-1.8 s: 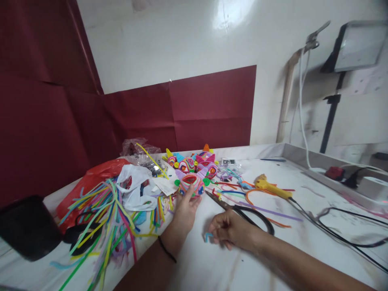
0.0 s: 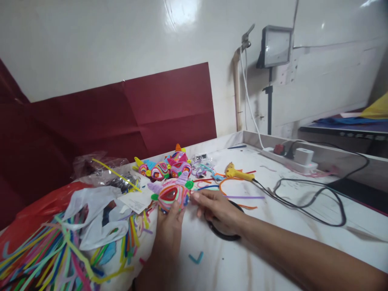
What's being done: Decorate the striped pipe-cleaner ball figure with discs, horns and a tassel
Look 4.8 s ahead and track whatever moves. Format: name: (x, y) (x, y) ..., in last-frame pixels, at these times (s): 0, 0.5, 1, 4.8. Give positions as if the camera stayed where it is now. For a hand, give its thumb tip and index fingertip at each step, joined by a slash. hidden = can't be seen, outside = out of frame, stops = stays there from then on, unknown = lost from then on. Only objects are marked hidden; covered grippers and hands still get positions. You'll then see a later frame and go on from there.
striped pipe-cleaner ball figure: (173, 196) (164, 196) (167, 196) hidden
left hand: (177, 198)/(165, 187) (169, 197)/(159, 194) (174, 199)/(168, 187) (59, 134)/(64, 137)
right hand: (192, 193)/(194, 203) (163, 156)/(168, 153) (173, 194)/(176, 191) unknown

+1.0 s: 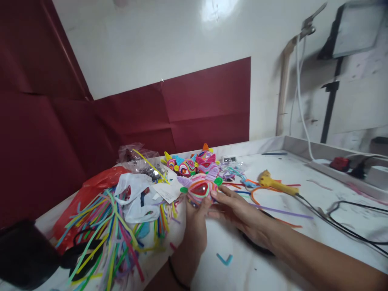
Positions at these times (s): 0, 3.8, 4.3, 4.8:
striped pipe-cleaner ball figure: (201, 191) hidden hidden (241, 198)
bunch of grey tassels: hidden (132, 156) (135, 147) (183, 178)
left hand: (208, 195)/(200, 183) (113, 125)/(116, 127) (116, 110)/(122, 113) (172, 157)/(166, 163)

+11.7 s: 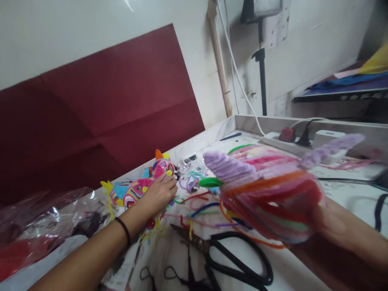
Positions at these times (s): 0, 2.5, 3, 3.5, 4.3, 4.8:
striped pipe-cleaner ball figure: (271, 196) hidden hidden hidden (188, 283) outside
clear plastic bag of dark tassels: (55, 222) (57, 227) (57, 227) (19, 251) (16, 249) (16, 249)
left hand: (174, 191)/(174, 194) (86, 214)/(85, 215) (8, 230)/(11, 232) (44, 273)/(36, 278) outside/(186, 257) outside/(147, 260)

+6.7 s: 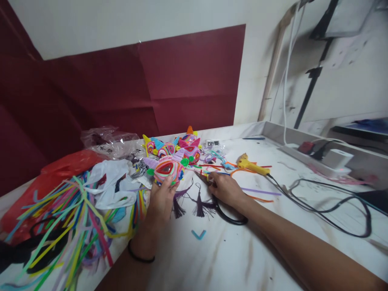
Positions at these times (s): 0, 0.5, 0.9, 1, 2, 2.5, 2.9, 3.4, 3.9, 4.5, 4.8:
striped pipe-cleaner ball figure: (167, 171) (170, 172) (176, 173) (176, 173) (178, 175) (179, 177) (180, 178) (190, 182) (191, 183) (191, 184) (185, 179)
left hand: (173, 175)/(167, 172) (174, 176)/(169, 173) (178, 177)/(172, 171) (179, 178)/(173, 173) (175, 178)/(176, 173) (175, 178)/(175, 175) (177, 177)/(175, 174) (189, 182)/(188, 178) (193, 183)/(192, 179) (191, 183)/(189, 179) (185, 179)/(181, 175)
right hand: (214, 186)/(209, 180) (198, 184)/(199, 186) (207, 192)/(202, 195) (217, 187)/(211, 191) (227, 202)/(223, 194) (225, 197)/(221, 193) (222, 192)/(220, 191) (206, 186)/(206, 180) (207, 182)/(218, 188) (209, 183)/(213, 183) (222, 174)/(221, 175)

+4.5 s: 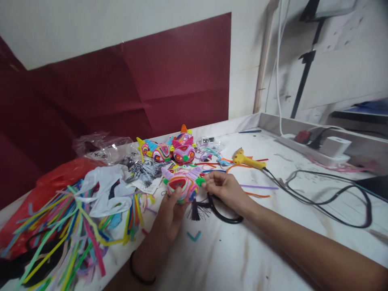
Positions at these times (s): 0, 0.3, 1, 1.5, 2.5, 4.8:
striped pipe-cleaner ball figure: (182, 186) (176, 181) (168, 183) (180, 181) (180, 161) (169, 155)
yellow hot glue gun: (248, 161) (248, 161) (248, 161) (242, 157) (241, 131) (231, 161)
left hand: (182, 185)/(181, 180) (175, 181)/(172, 177) (165, 188)/(165, 181) (174, 190)/(175, 184) (167, 172)/(171, 163) (156, 171)/(159, 162)
right hand: (200, 184)/(205, 183) (213, 173)/(214, 174) (225, 202)/(218, 191) (244, 162)/(239, 155) (242, 137)/(239, 133) (252, 171)/(224, 168)

